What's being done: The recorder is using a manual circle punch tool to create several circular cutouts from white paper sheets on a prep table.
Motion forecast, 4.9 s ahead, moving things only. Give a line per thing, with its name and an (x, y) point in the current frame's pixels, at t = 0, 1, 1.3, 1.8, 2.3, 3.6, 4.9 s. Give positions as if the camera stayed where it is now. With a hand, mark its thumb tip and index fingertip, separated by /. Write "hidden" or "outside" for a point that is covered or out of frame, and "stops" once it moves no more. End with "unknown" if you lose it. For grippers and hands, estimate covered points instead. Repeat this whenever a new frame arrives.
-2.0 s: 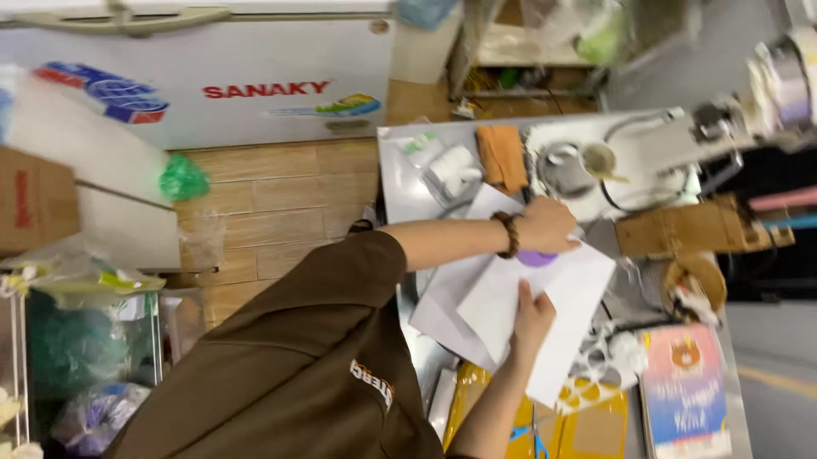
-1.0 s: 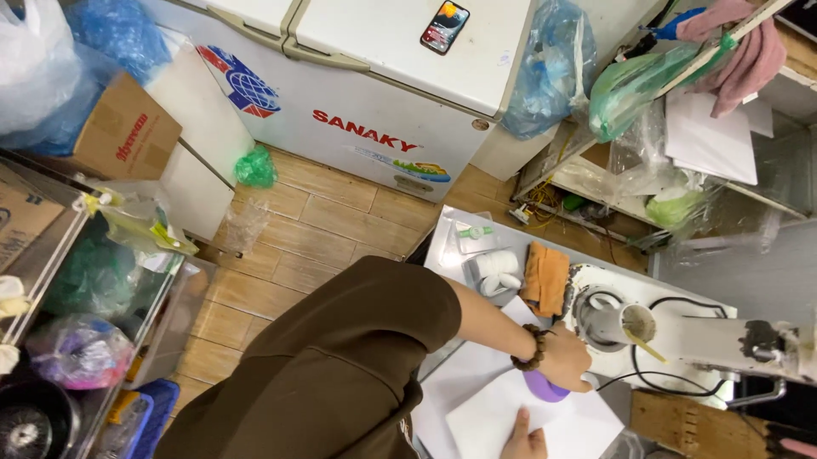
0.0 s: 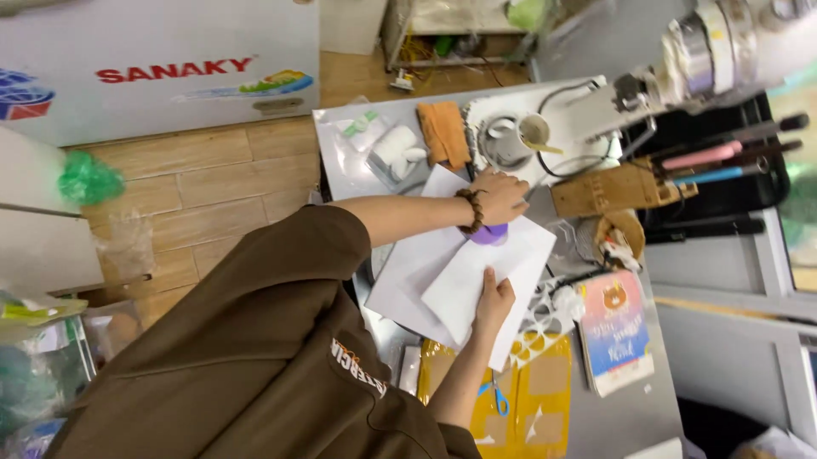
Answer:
folded white paper strip: (470, 278) (459, 267) (455, 267) (455, 261) (462, 257) (482, 236) (489, 220)
left hand: (522, 205)/(515, 193) (510, 215)/(493, 207) (510, 215)/(495, 206) (509, 211)/(494, 206) (510, 193)/(503, 195) (508, 206)/(496, 203) (512, 204)/(502, 197)
right hand: (488, 268)/(482, 283) (462, 286)/(491, 269) (463, 282)/(488, 266) (462, 281)/(487, 262) (463, 280)/(489, 264) (478, 259)/(512, 238) (495, 247)/(508, 234)

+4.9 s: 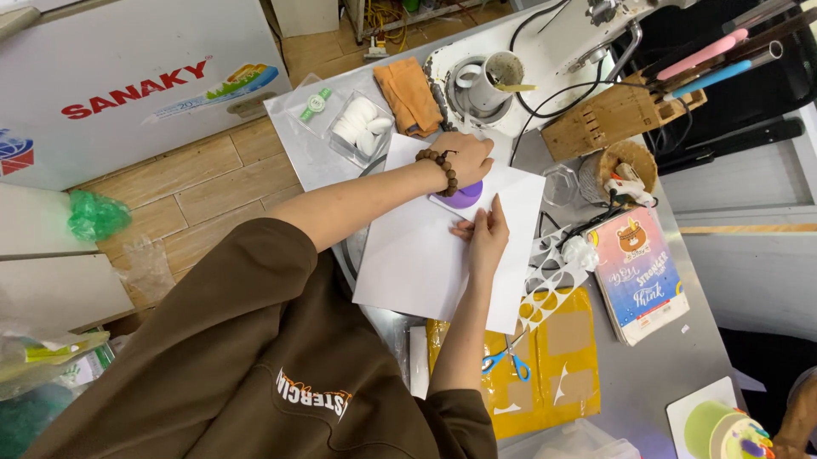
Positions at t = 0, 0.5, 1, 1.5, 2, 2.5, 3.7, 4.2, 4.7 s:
purple circle punch: (460, 189) (457, 180) (445, 193) (402, 205) (402, 205) (402, 205) (442, 192) (432, 186) (423, 188)
folded white paper strip: (472, 182) (469, 170) (477, 186) (529, 294) (498, 232) (466, 220) (458, 222) (443, 216) (439, 220)
left hand: (489, 161)/(479, 156) (479, 147)/(470, 149) (493, 162)/(486, 141) (520, 269)/(547, 246) (490, 217)/(494, 222) (461, 197)/(465, 206) (491, 174)/(487, 169) (465, 197)/(449, 162) (447, 194)/(435, 169)
right hand: (481, 209)/(496, 193) (474, 207)/(495, 189) (485, 211)/(507, 195) (575, 310)/(565, 263) (489, 291)/(508, 265) (452, 275)/(457, 267) (447, 254)/(454, 248) (433, 252)/(441, 243) (436, 261)/(455, 241)

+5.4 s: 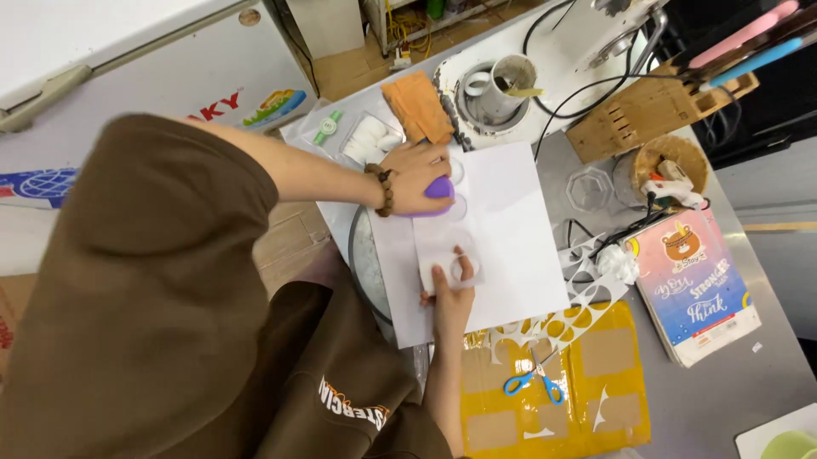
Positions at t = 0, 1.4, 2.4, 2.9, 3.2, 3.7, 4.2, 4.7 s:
purple circle punch: (426, 194) (410, 213) stops
folded white paper strip: (444, 227) (485, 249) (493, 280) (498, 275) (502, 266) (492, 254) (487, 246) (482, 249)
large white paper sheet: (468, 242) (468, 242) (468, 242) (468, 242) (468, 242) (451, 239) stops
left hand: (448, 204)/(443, 180) (456, 249)/(468, 243) (496, 286)/(513, 269) (523, 265)/(533, 256) (471, 271)/(505, 253) (464, 260)/(515, 239) (459, 252)/(514, 231) (451, 265)/(501, 248)
right hand: (436, 268)/(453, 249) (477, 287)/(490, 284) (494, 321)/(501, 316) (490, 323)/(504, 317) (481, 316)/(544, 307) (469, 283)/(513, 257) (463, 265)/(502, 243) (454, 272)/(495, 256)

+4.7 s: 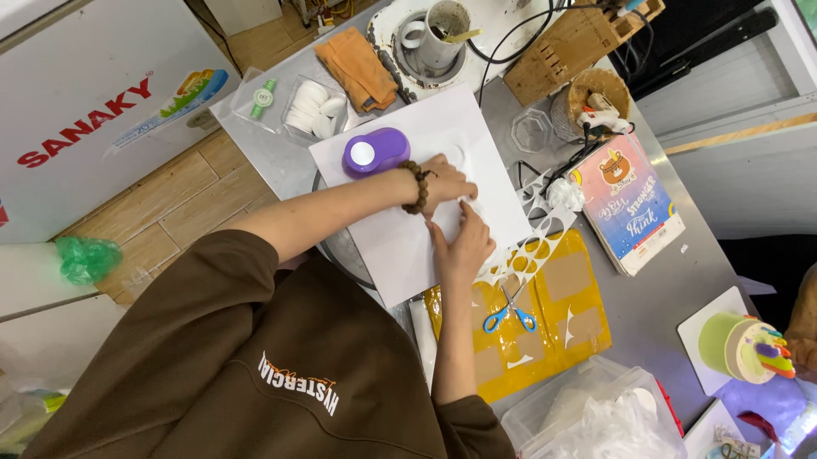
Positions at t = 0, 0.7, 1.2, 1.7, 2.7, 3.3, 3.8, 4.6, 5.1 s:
folded white paper strip: (452, 200) (453, 245) (444, 253) (448, 245) (457, 238) (446, 223) (447, 230) (456, 215) (456, 201)
left hand: (423, 221)/(469, 198) (460, 198)/(466, 189) (463, 194)/(462, 190) (464, 202)/(477, 177) (462, 167)/(470, 158) (438, 148)/(448, 133) (449, 183)/(469, 182) (445, 269)/(485, 250) (450, 262)/(482, 251)
right hand: (427, 225)/(465, 204) (505, 301)/(521, 304) (476, 324)/(468, 325) (461, 308)/(464, 302) (493, 304)/(497, 301) (455, 285)/(468, 274) (446, 297)/(482, 299) (451, 290)/(486, 264) (459, 275)/(484, 263)

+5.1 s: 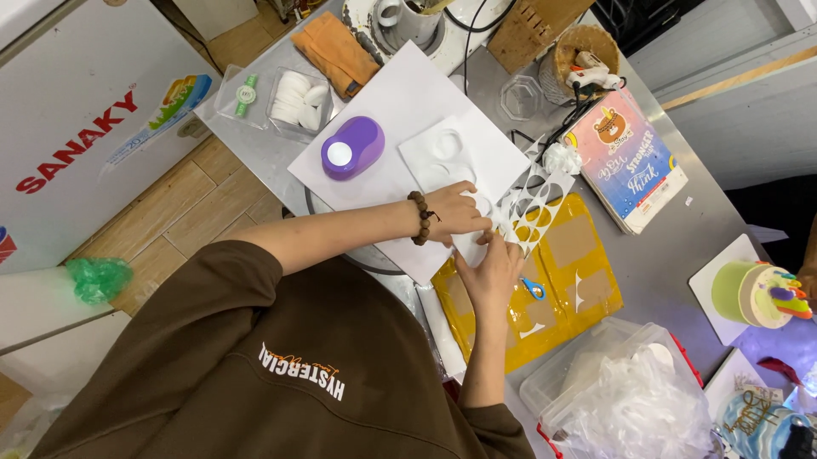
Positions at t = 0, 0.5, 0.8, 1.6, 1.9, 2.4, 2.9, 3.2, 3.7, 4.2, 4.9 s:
folded white paper strip: (448, 181) (444, 187) (446, 193) (454, 214) (451, 210) (446, 206) (430, 103) (405, 105) (392, 122) (379, 102) (358, 129)
left hand: (448, 243)/(479, 229) (435, 238)/(459, 225) (437, 244)/(452, 236) (449, 238)/(466, 209) (432, 241)/(454, 216) (434, 233)/(453, 217) (412, 125)/(436, 120) (380, 112)/(401, 111) (364, 140)/(388, 125) (357, 156)/(352, 122) (368, 161)/(357, 120)
right hand: (458, 255)/(482, 241) (449, 262)/(475, 249) (452, 267)/(467, 254) (461, 265)/(480, 255) (457, 263)/(487, 235) (450, 263)/(471, 231) (427, 172)/(453, 132) (406, 158)/(424, 121) (393, 178)/(408, 139) (390, 170)/(405, 131) (375, 193)/(387, 150)

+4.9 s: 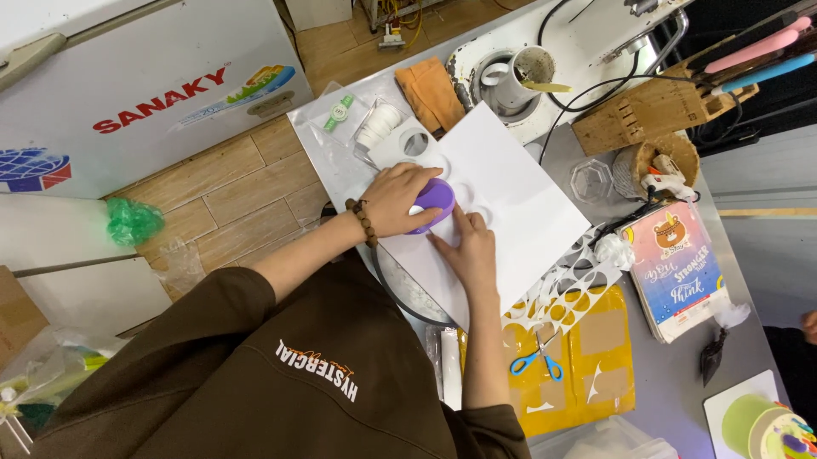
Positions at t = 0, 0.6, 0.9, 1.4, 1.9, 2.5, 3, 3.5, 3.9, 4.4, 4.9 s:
purple circle punch: (428, 205) (436, 203) (440, 205) (443, 199) (439, 204) (434, 205) (435, 206) stops
folded white paper strip: (431, 176) (442, 176) (441, 179) (445, 184) (493, 179) (490, 170) (491, 170) (488, 166) (474, 168) (463, 169) (453, 172)
left hand: (437, 213)/(436, 171) (459, 212)/(438, 167) (463, 196)/(441, 183) (462, 190)/(446, 180) (474, 197)/(464, 172) (474, 189)/(461, 177) (476, 187)/(461, 177) (476, 186)/(460, 177) (476, 184)/(461, 167) (476, 183)/(458, 165) (475, 180)/(443, 167)
right hand: (431, 239)/(453, 202) (429, 240)/(463, 212) (428, 244)/(468, 210) (443, 240)/(462, 218) (498, 231)/(498, 219) (493, 200)/(493, 190) (496, 198)/(496, 187) (491, 195)/(491, 188) (476, 191)/(480, 181) (468, 224)/(484, 196) (450, 229)/(473, 211)

